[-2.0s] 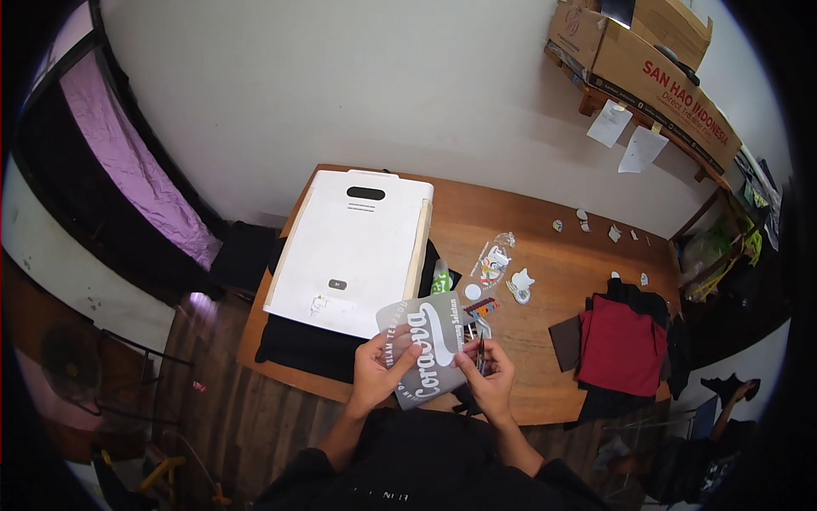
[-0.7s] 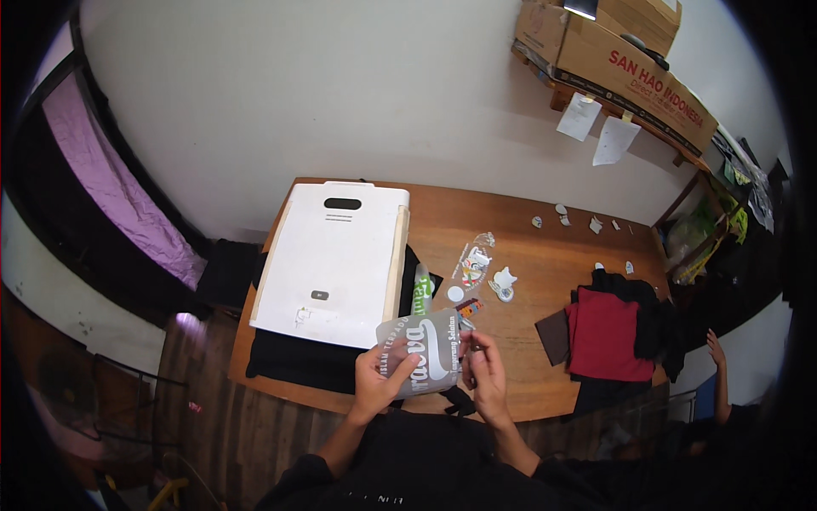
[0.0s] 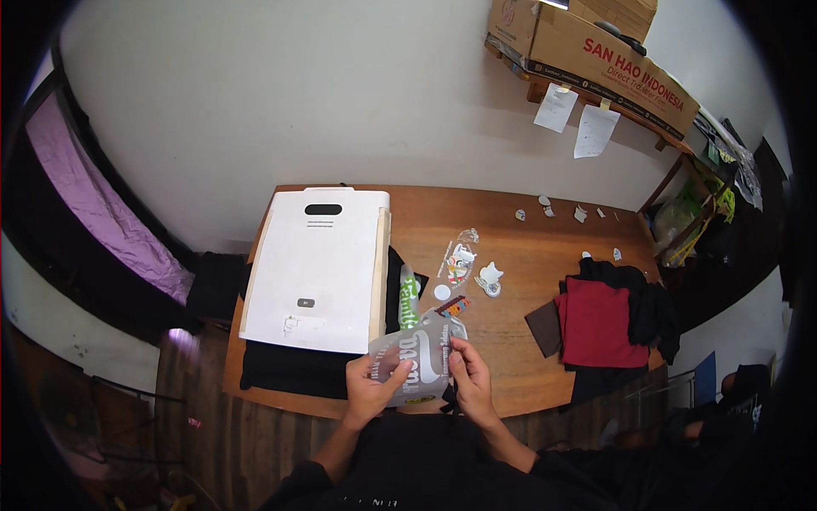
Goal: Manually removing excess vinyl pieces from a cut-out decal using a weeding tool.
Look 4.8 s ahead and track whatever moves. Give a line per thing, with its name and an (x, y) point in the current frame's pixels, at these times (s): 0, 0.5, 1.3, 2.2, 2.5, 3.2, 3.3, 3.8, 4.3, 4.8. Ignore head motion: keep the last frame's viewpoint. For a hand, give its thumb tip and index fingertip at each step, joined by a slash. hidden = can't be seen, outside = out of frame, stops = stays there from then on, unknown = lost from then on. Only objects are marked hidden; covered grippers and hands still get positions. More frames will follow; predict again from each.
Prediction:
translucent Cordova decal sheet: (411, 370) (410, 373) (410, 373) (410, 376) (410, 377) (411, 380) (411, 380) (413, 382) stops
left hand: (403, 361)/(396, 347) (401, 362)/(394, 347) (412, 374)/(398, 343) (412, 375)/(398, 342) (411, 375)/(396, 342) (412, 376)/(398, 343) (413, 376)/(399, 343) (415, 379)/(401, 345) stops

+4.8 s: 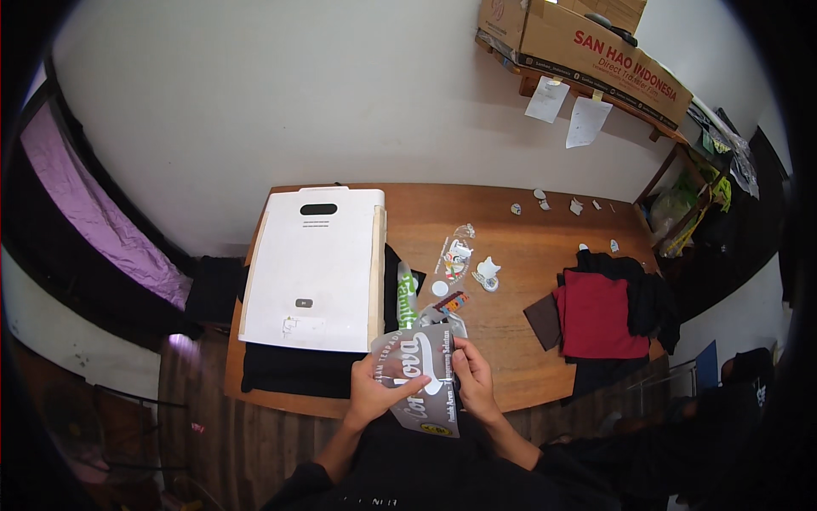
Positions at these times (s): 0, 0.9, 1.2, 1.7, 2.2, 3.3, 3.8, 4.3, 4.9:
small black thread snips: (453, 351) (452, 352) (452, 352) (457, 350) (469, 340) (459, 351) (465, 348) (461, 351) (475, 343)
right hand: (451, 353)/(437, 341) (450, 352)/(437, 340) (450, 351)/(438, 339) (453, 346)/(441, 335) (468, 335)/(452, 330) (458, 347)/(445, 338) (467, 343)/(451, 336) (460, 347)/(447, 338) (476, 336)/(458, 334)

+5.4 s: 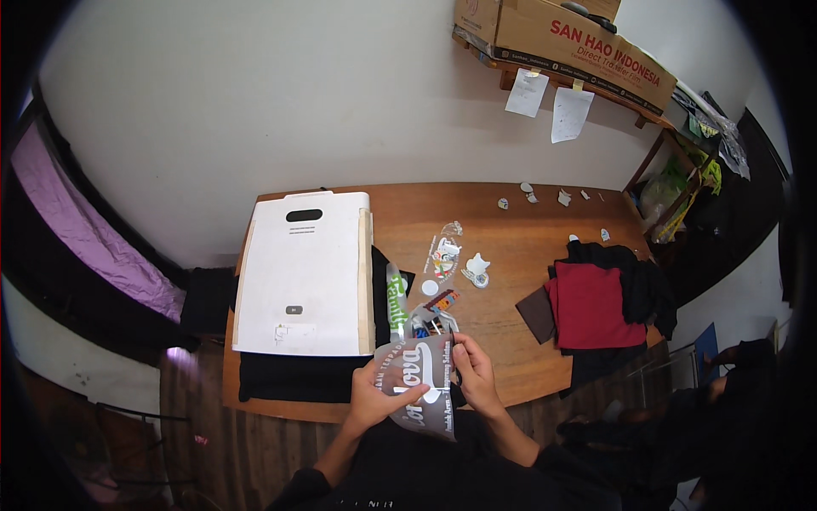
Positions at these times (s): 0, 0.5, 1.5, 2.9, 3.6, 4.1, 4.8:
translucent Cordova decal sheet: (417, 390) (417, 390) (420, 372) (386, 363) stops
small black thread snips: (453, 350) (452, 350) (489, 342) (478, 352) (458, 352) stops
left hand: (419, 385)/(406, 350) (418, 386)/(405, 351) (402, 364)/(399, 345) (413, 399)/(401, 330) (406, 373)/(395, 338) stops
right hand: (452, 345)/(438, 339) (451, 344)/(437, 338) (456, 345)/(459, 336) (447, 348)/(449, 339) (459, 344)/(441, 340) stops

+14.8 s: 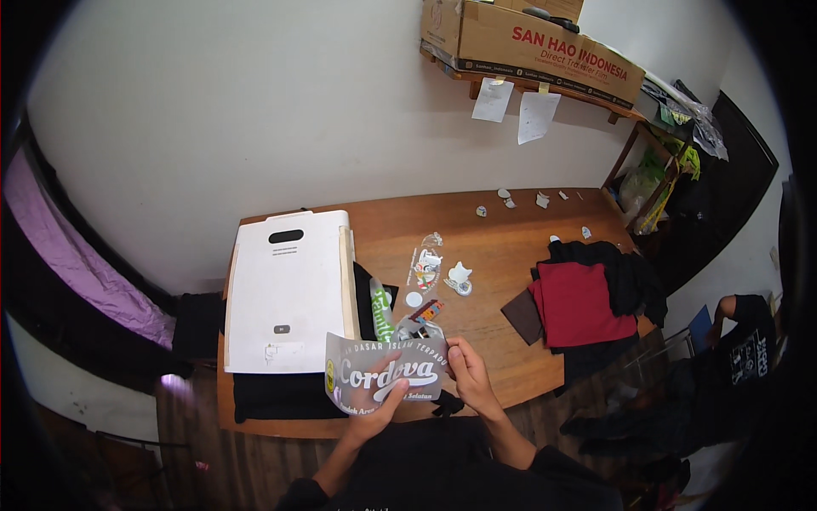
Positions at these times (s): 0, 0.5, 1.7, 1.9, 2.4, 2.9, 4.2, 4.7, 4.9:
translucent Cordova decal sheet: (383, 374) (380, 373) (386, 376) (386, 376) (387, 377) (384, 376) (372, 367) (396, 364) (403, 354)
small black thread snips: (448, 354) (450, 352) (450, 354) (454, 351) (452, 353) (453, 354) (468, 347) (461, 360) (487, 352)
right hand: (446, 349)/(434, 351) (451, 346)/(438, 350) (448, 350)/(438, 353) (458, 346)/(446, 349) (451, 352)/(441, 352) (457, 350)/(447, 351) (468, 334)/(455, 337) (437, 362)/(435, 352) (462, 352)/(460, 346)

